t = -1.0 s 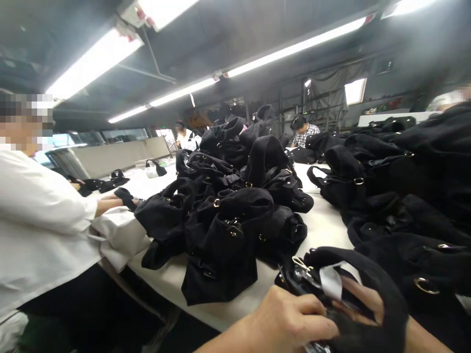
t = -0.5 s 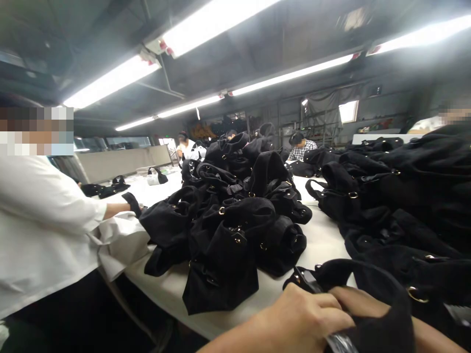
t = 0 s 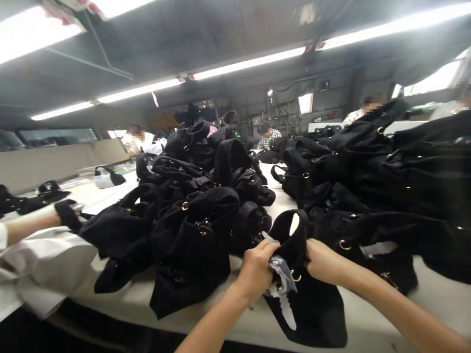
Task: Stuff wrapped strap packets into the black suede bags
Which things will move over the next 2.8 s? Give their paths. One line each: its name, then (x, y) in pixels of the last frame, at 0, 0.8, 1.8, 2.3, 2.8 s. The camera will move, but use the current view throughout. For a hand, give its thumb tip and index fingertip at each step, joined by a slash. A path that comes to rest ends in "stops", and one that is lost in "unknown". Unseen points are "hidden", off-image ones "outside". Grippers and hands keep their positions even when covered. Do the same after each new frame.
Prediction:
black suede bag: (309, 292) (326, 271) (361, 192) (385, 138) (396, 173)
plastic-wrapped strap packet: (282, 275) (299, 296) (344, 319) (433, 202) (387, 206)
left hand: (270, 259)/(286, 248) (307, 293)/(309, 283) unknown
right hand: (306, 257)/(292, 258) outside/(318, 280) (335, 325)/(323, 315) (454, 204)/(443, 183) (401, 206)/(391, 187)

